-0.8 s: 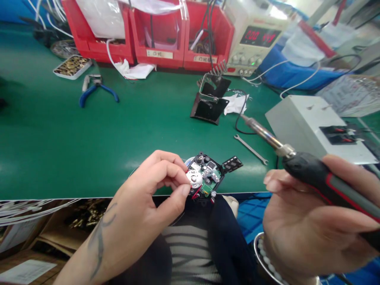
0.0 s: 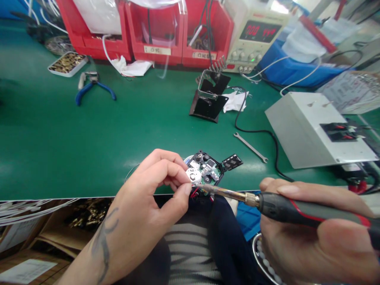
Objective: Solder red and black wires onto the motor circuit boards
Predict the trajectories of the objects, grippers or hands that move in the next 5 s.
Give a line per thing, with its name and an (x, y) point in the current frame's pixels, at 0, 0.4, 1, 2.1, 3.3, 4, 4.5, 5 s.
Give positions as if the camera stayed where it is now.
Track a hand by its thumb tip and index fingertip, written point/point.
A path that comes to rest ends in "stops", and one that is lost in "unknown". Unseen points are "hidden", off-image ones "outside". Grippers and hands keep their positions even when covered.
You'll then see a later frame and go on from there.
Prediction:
black and red soldering iron: (288, 210) (285, 209) (307, 180) (268, 175) (282, 193) (278, 191) (278, 191) (280, 193)
left hand: (181, 181)/(187, 190) (182, 181)/(187, 190) (183, 180)/(189, 189) (171, 155)/(178, 160) (185, 167)/(185, 171) (188, 166)/(187, 170) (187, 166)/(185, 171) (185, 168)/(185, 171)
right hand: (304, 199)/(277, 181) (302, 203)/(274, 186) (272, 180)/(314, 150) (230, 170)/(254, 141) (323, 196)/(302, 158) (323, 201)/(298, 181) (312, 189)/(291, 154) (322, 200)/(287, 178)

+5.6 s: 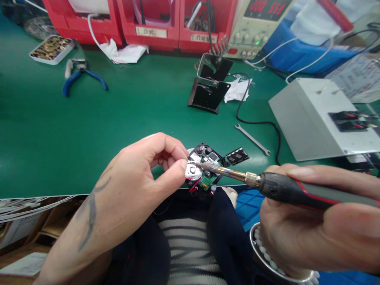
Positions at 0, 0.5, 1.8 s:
black and red soldering iron: (290, 190) (287, 190) (340, 160)
right hand: (346, 207)/(315, 174) (356, 211)/(314, 172) (342, 212)/(322, 161)

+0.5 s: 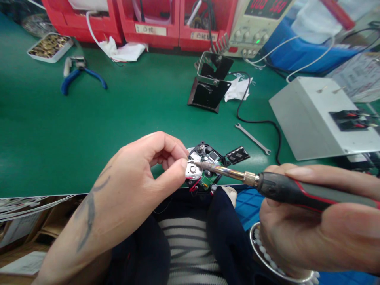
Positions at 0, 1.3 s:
black and red soldering iron: (288, 190) (342, 159)
right hand: (358, 211)/(316, 171) (343, 212)/(323, 161)

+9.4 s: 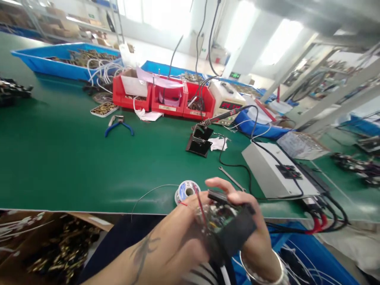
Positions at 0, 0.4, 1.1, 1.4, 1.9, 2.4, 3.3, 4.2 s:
black and red soldering iron: (229, 114) (229, 114) (261, 107) (249, 173) (236, 200) (238, 199) (224, 198) (225, 193)
black motor circuit board assembly: (227, 224) (182, 181) (191, 189) (192, 194) (193, 195) (195, 196) (192, 194) (193, 192)
left hand: (207, 241)/(209, 198) (178, 192)/(178, 169) (197, 196)/(194, 178) (197, 200)/(197, 177) (197, 204)/(196, 180) (198, 205)/(197, 179) (187, 205)/(191, 213) (188, 198)/(192, 199)
right hand: (234, 221)/(234, 201) (217, 125)/(217, 121) (245, 103)/(240, 106) (233, 171)/(237, 166) (208, 208)/(226, 199) (210, 209)/(232, 197) (204, 207)/(209, 198) (202, 209)/(207, 197)

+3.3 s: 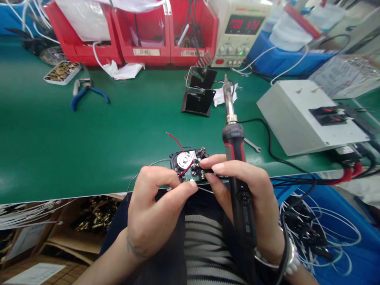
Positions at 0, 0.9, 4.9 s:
black and red soldering iron: (237, 166) (239, 160) (229, 177)
left hand: (185, 180)/(189, 190) (185, 172)/(190, 173) (169, 167)/(170, 168)
right hand: (208, 179)/(213, 170) (204, 184)/(208, 172) (207, 199)/(201, 174)

